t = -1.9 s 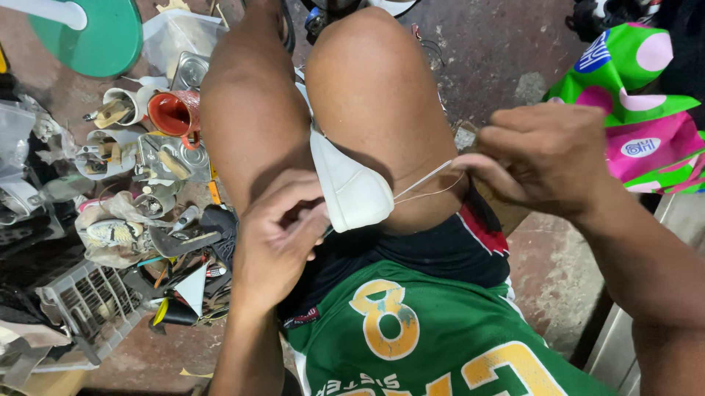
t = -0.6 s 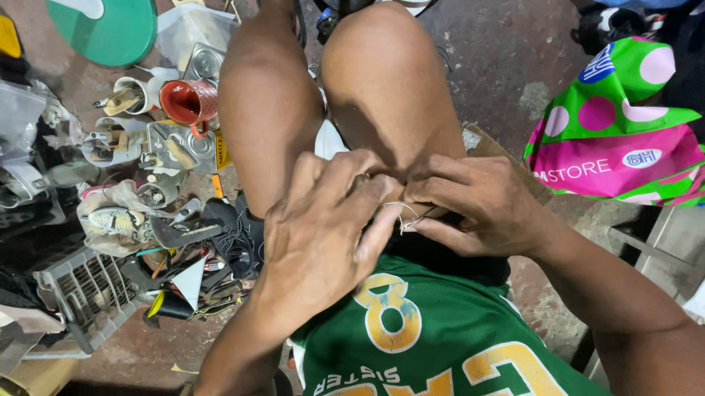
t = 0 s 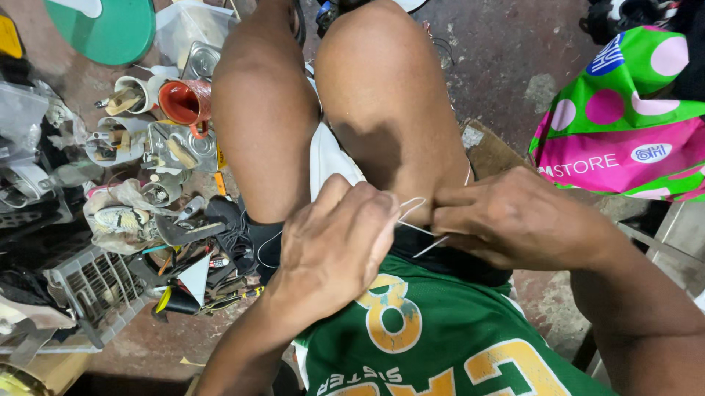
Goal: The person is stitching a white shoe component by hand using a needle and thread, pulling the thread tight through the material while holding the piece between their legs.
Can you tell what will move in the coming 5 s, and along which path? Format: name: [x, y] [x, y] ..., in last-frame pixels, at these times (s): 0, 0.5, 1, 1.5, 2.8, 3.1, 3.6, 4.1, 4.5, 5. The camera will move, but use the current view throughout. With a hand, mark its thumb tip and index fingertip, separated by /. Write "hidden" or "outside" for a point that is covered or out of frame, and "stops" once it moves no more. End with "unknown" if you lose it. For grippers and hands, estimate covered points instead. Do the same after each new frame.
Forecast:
white shoe: [332, 167] [336, 170] [327, 165] [316, 162] [339, 177] [351, 170] [356, 181] [366, 178] [364, 190] [357, 188]
stitching awl: [436, 243] [429, 222] hidden hidden [413, 191] [428, 182] [463, 212] [484, 183] [468, 159] [443, 179]
white thread: [411, 211] [398, 231] [460, 159] [391, 195] [286, 210] [333, 198] [424, 189] [432, 194] [279, 204] [262, 217]
left hand: [388, 227]/[390, 202] [407, 240]/[394, 167] [414, 247]/[376, 150] [356, 240]/[334, 193] [200, 204]/[180, 213] [323, 206]/[322, 180] [371, 206]/[374, 188] [360, 215]/[367, 179] [387, 217]/[387, 199] [342, 223]/[368, 191]
right hand: [454, 245]/[443, 228] [452, 226]/[447, 201] [617, 51]/[621, 18] [427, 217]/[406, 182] [375, 218]/[367, 163] [394, 215]/[381, 155] [441, 248]/[428, 137] [456, 194]/[463, 197] [458, 184]/[454, 205] [450, 166]/[431, 199]

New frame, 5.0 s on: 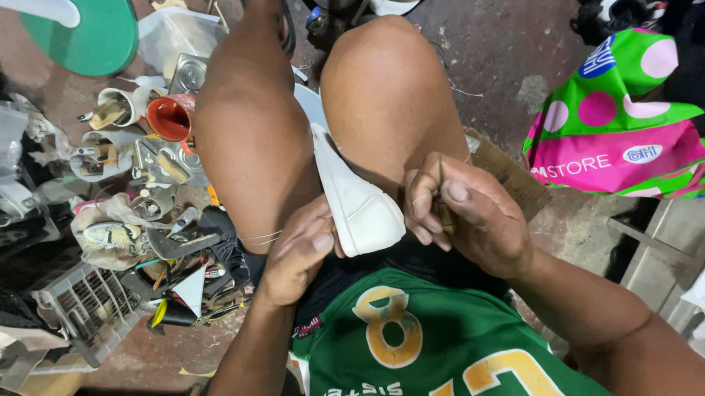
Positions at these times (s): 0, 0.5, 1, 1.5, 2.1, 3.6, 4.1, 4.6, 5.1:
white shoe: [356, 205] [328, 183] [331, 189] [351, 200] [353, 199] [353, 197] [356, 203] [317, 208] [317, 208]
stitching awl: [442, 196] [414, 228] [389, 230] [402, 228] [405, 219] [409, 213] [420, 210] [438, 209] [421, 267]
white thread: [261, 238] [392, 242] [469, 181] [469, 181] [302, 212] [247, 246] [250, 244] [399, 218] [379, 241]
left hand: [341, 240]/[367, 206] [331, 244]/[342, 207] [348, 250]/[355, 217] [393, 255]/[369, 207] [300, 229]/[299, 225] [359, 223]/[374, 208] [363, 224]/[377, 207] [364, 262]/[347, 243] [378, 245]/[370, 235]
right hand: [448, 184]/[430, 215] [421, 238]/[396, 212] [410, 250]/[375, 225] [441, 239]/[402, 221] [421, 232]/[410, 222] [432, 232]/[416, 213] [413, 220]/[451, 207] [437, 213]/[477, 214] [392, 298]/[393, 237]

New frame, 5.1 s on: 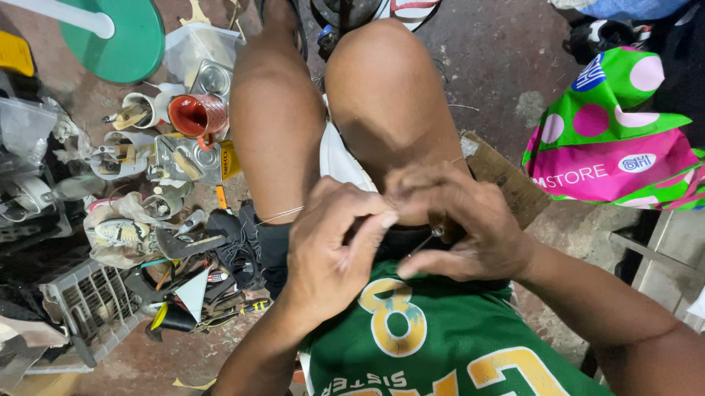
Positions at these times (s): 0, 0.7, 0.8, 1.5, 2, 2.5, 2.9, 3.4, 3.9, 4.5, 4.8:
white shoe: [342, 165] [359, 160] [359, 163] [340, 146] [344, 182] [358, 180] [355, 183] [368, 175] [373, 176] [377, 181] [374, 185]
stitching awl: [430, 238] [423, 227] [422, 225] [416, 216] [407, 208] [424, 202] [417, 209] [429, 195] [481, 209] [509, 161] [496, 146]
white thread: [392, 207] [410, 206] [453, 171] [397, 197] [319, 214] [299, 235] [317, 222] [343, 204] [431, 187] [453, 188] [432, 196]
left hand: [390, 215]/[383, 203] [428, 246]/[399, 149] [428, 250]/[396, 153] [385, 232]/[378, 172] [312, 210]/[278, 244] [209, 226]/[224, 235] [291, 231]/[253, 259] [321, 202]/[317, 173] [377, 203]/[382, 189] [377, 208]/[382, 189] [364, 207]/[354, 216]
right hand: [401, 266]/[404, 210] [434, 212]/[434, 196] [540, 127]/[543, 102] [434, 211]/[408, 177] [372, 224]/[374, 182] [389, 223]/[392, 178] [384, 225]/[385, 184] [396, 219]/[400, 170] [443, 244]/[433, 149] [500, 166]/[491, 178] [501, 158]/[487, 181]

